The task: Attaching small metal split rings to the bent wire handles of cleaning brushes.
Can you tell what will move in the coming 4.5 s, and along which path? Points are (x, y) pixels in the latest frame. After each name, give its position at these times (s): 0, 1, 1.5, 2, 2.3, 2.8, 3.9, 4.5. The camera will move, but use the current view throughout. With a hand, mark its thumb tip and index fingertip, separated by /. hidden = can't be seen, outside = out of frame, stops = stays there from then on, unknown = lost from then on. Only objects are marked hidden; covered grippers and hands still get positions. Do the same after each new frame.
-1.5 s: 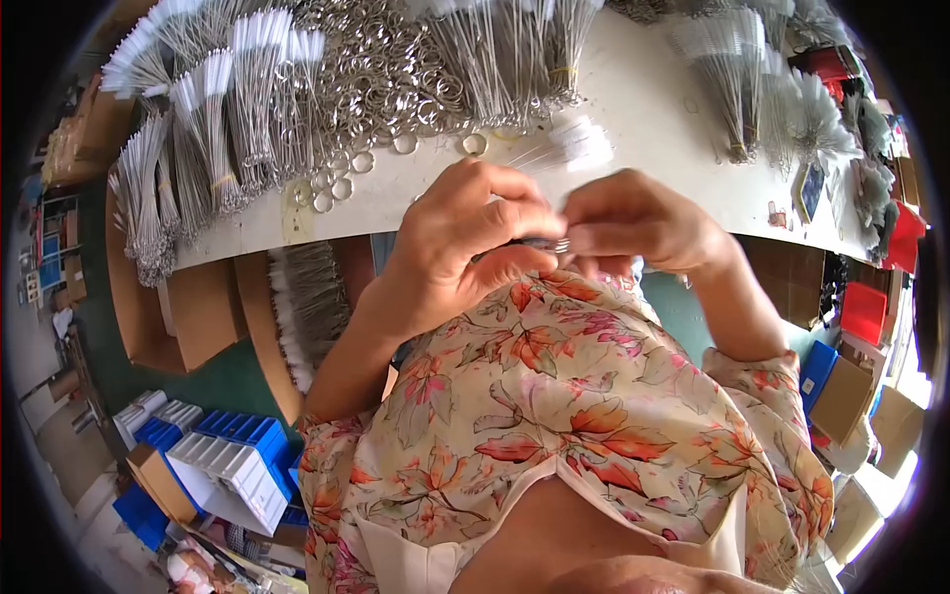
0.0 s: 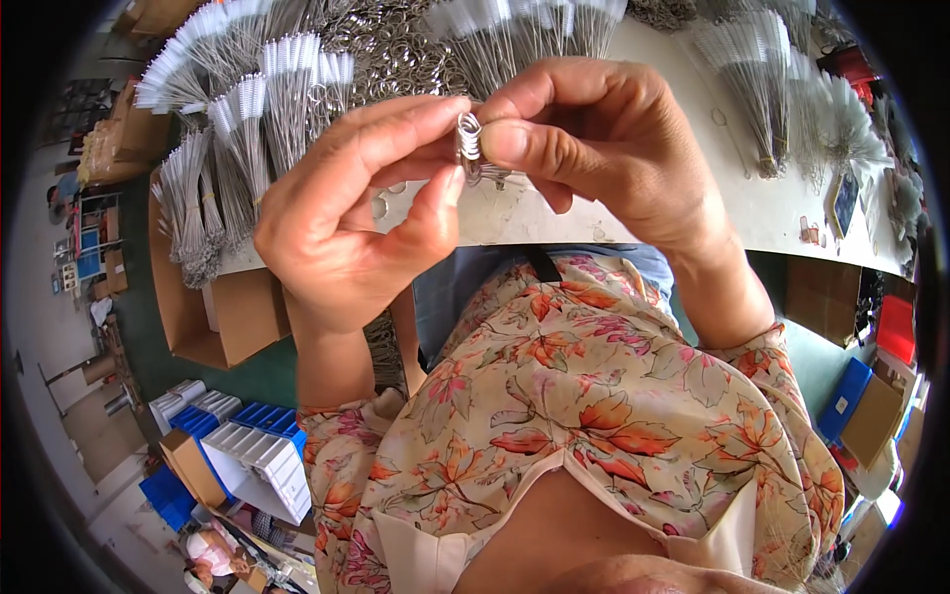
bunch of wire brushes with split ring: (478, 156) (400, 235) (253, 332) (379, 275) (372, 275) hidden hidden hidden
left hand: (450, 161)/(440, 101) (327, 206)/(354, 202) (183, 300)/(204, 272) (393, 289)/(396, 284) (378, 251)/(374, 240) (152, 222)/(158, 210) outside/(307, 10) outside
right hand: (490, 148)/(479, 140) (403, 198)/(399, 189) (328, 254)/(324, 235) (445, 243)/(443, 239) (442, 239)/(440, 237) (431, 216)/(430, 209) outside outside

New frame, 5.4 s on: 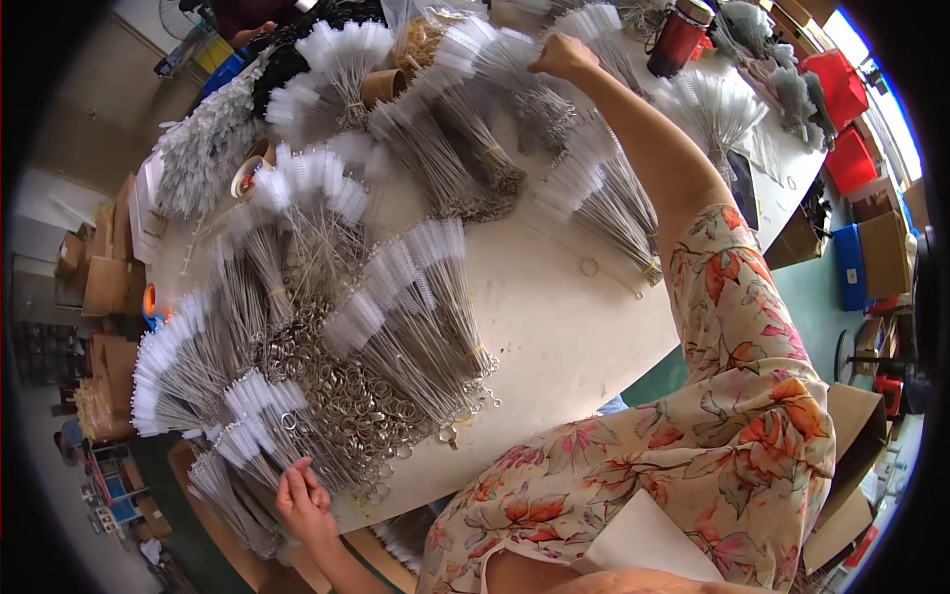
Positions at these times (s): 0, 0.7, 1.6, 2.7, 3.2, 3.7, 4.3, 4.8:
bunch of white-bristled wire brushes: (279, 454) (435, 258) (614, 300) (474, 481) (473, 492) (472, 486) (416, 513) (418, 505)
metal split ring: (445, 432) (445, 432) (445, 432) (420, 482) (424, 502) (423, 513) (404, 506) (410, 502)
left hand: (286, 468)/(303, 462) (383, 354)/(382, 330) (509, 435)/(500, 425) (406, 484)/(415, 471) (419, 501)/(414, 489) (423, 515)/(407, 504) (408, 509)/(386, 503) (410, 501)/(395, 491)
right hand: (530, 61)/(544, 55) (420, 176)/(399, 191) (568, 343)/(566, 340) (447, 496)/(437, 499) (454, 517)/(443, 519) (453, 515)/(444, 520) (413, 514)/(407, 506) (419, 507)/(419, 499)

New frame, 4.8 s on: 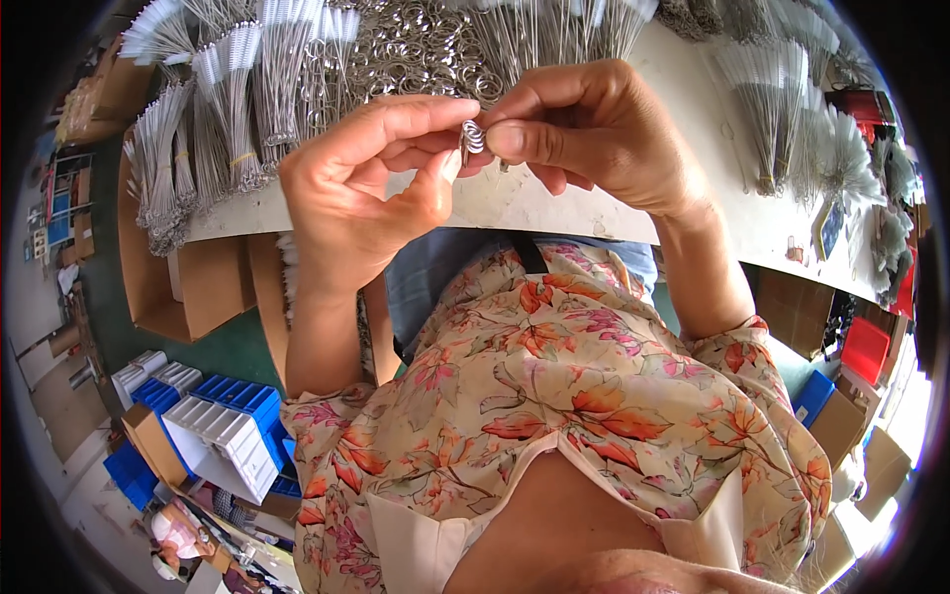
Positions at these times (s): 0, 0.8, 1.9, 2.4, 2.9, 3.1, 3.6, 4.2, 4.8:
bunch of white-bristled wire brushes: (484, 146) (489, 157) (528, 192) (524, 181) (543, 193) (554, 180) (625, 174) (617, 186) (617, 186)
metal split ring: (465, 144) (461, 140) (458, 149) (458, 152) (476, 165) (465, 162) (526, 161) (526, 184) (526, 184)
left hand: (453, 153)/(464, 103) (442, 139)/(458, 108) (451, 152)/(453, 125) (453, 160)/(451, 120) (472, 174)/(473, 138) (459, 168)/(460, 134) (257, 118)/(260, 106) (196, 143)/(197, 151) (187, 137)/(190, 136)
right hand: (494, 141)/(485, 146) (493, 166)/(482, 166) (489, 166)/(491, 146) (505, 143)/(484, 111) (509, 165)/(499, 153) (509, 172)/(489, 155) (592, 187)/(546, 162) (568, 15)/(566, 12) outside

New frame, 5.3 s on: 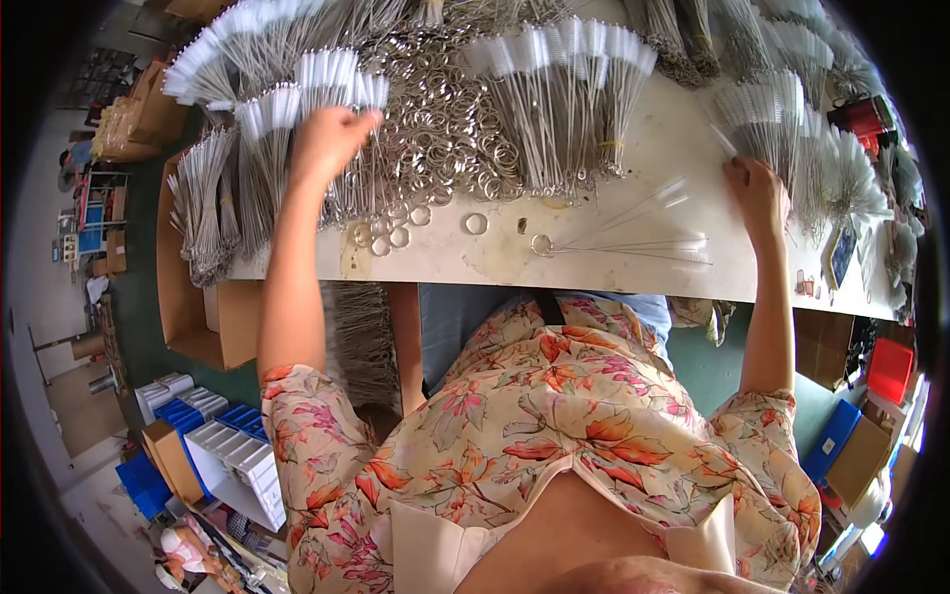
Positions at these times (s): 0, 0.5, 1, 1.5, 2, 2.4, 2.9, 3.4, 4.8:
bunch of white-bristled wire brushes: (626, 239) (626, 239) (626, 239) (626, 239) (626, 239) (626, 239) (626, 239) (626, 239) (493, 240)
metal split ring: (540, 244) (540, 244) (540, 244) (540, 244) (540, 244) (540, 244) (540, 244) (540, 244) (491, 244)
bunch of white-bristled wire brushes: (730, 151) (810, 148) (835, 187) (861, 157) (419, 110) (582, 173) (568, 227) (791, 265) (587, 265)
left hand: (368, 115)/(352, 131) (327, 135)/(327, 142) (299, 136)/(306, 124) (312, 84)/(325, 62) (509, 85)/(504, 74) (554, 186)/(572, 166) (544, 249)/(537, 171) (527, 223)/(517, 208) (473, 244)/(486, 213)
right hand: (734, 167)/(738, 162) (811, 150)/(805, 162) (830, 185)/(835, 185) unknown

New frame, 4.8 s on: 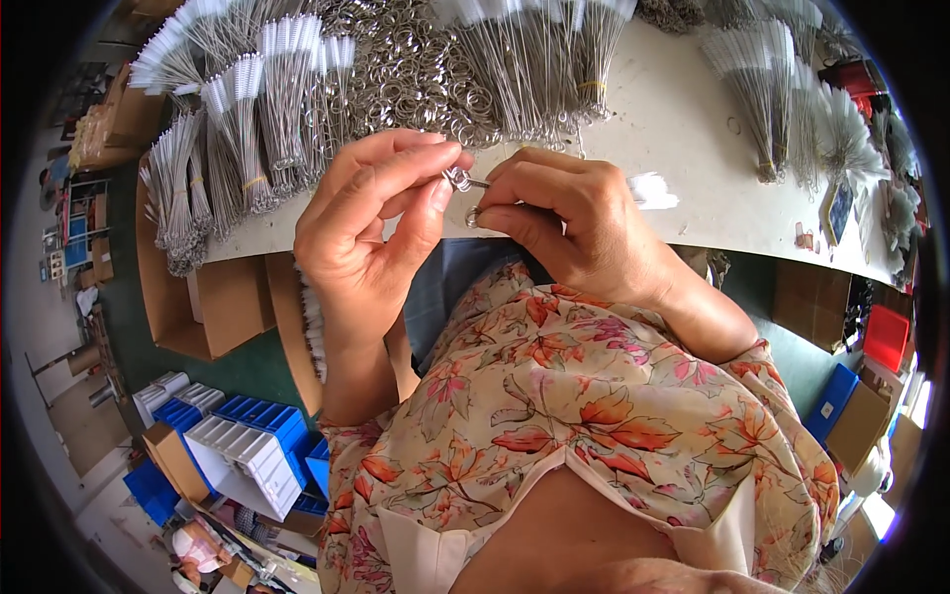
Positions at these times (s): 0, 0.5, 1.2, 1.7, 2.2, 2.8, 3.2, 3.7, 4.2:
bunch of white-bristled wire brushes: (463, 184) (514, 210) (473, 215) (369, 268) (277, 356) (360, 309) (373, 352) hidden hidden
metal split ring: (454, 178) (467, 155) (421, 175) (284, 288) (211, 347) (395, 299) hidden hidden hidden
bunch of white-bristled wire brushes: (572, 203) (492, 136) (454, 167) (350, 272) (277, 357) (347, 321) (369, 354) hidden hidden
left hand: (438, 187)/(449, 148) (452, 171)/(427, 110) (405, 156)/(408, 147) (283, 271)/(306, 256) (207, 323)/(213, 298) (404, 300)/(403, 289) (391, 350)/(383, 334) (292, 245)/(305, 216) (267, 20)/(261, 19)
right hand: (496, 224)/(498, 210) (499, 125)/(484, 143) (459, 160)/(447, 164) (356, 264)/(352, 258) (290, 298)/(279, 275) (413, 270)/(420, 268) (416, 265)/(418, 264) (469, 206)/(469, 204) (519, 15)/(500, 19)

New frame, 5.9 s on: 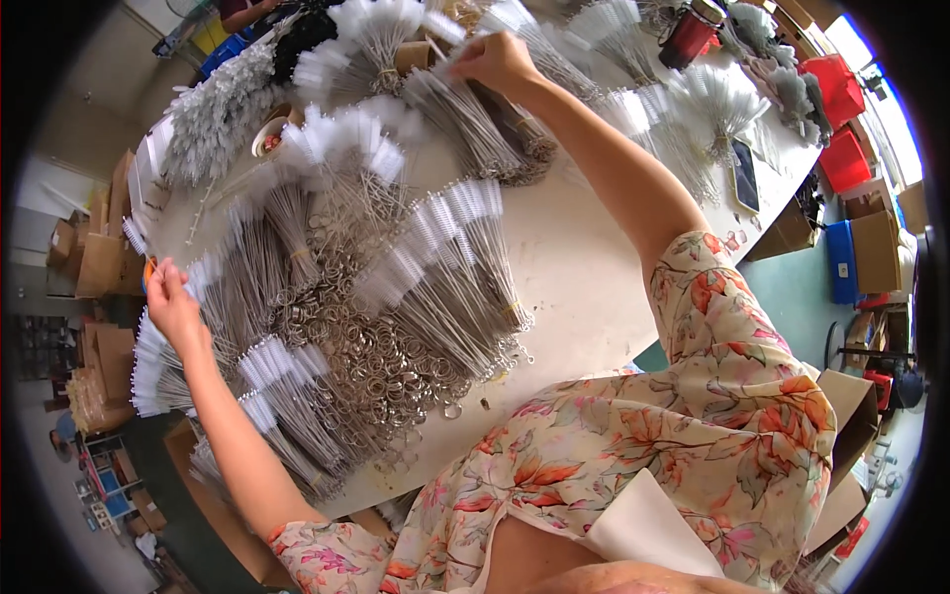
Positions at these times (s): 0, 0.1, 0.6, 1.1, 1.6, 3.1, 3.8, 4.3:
bunch of white-bristled wire brushes: (148, 260) (154, 283) (249, 404) (383, 295) (559, 321) (426, 391) (467, 416) (394, 470)
metal split ring: hidden hidden hidden hidden hidden (394, 383) (395, 454) (372, 446)
left hand: (173, 269)/(176, 263) (171, 298)/(172, 281) (269, 424)/(287, 410) (411, 315)/(400, 294) (532, 372)/(533, 361) (388, 388)/(381, 383) (394, 462)/(379, 442) (368, 453)/(351, 438)
right hand: (455, 69)/(465, 64) outside (528, 18)/(531, 15) (392, 326)/(369, 324) (549, 274)/(528, 293) (418, 399)/(411, 376) (427, 466)/(419, 468) (381, 450)/(423, 459)

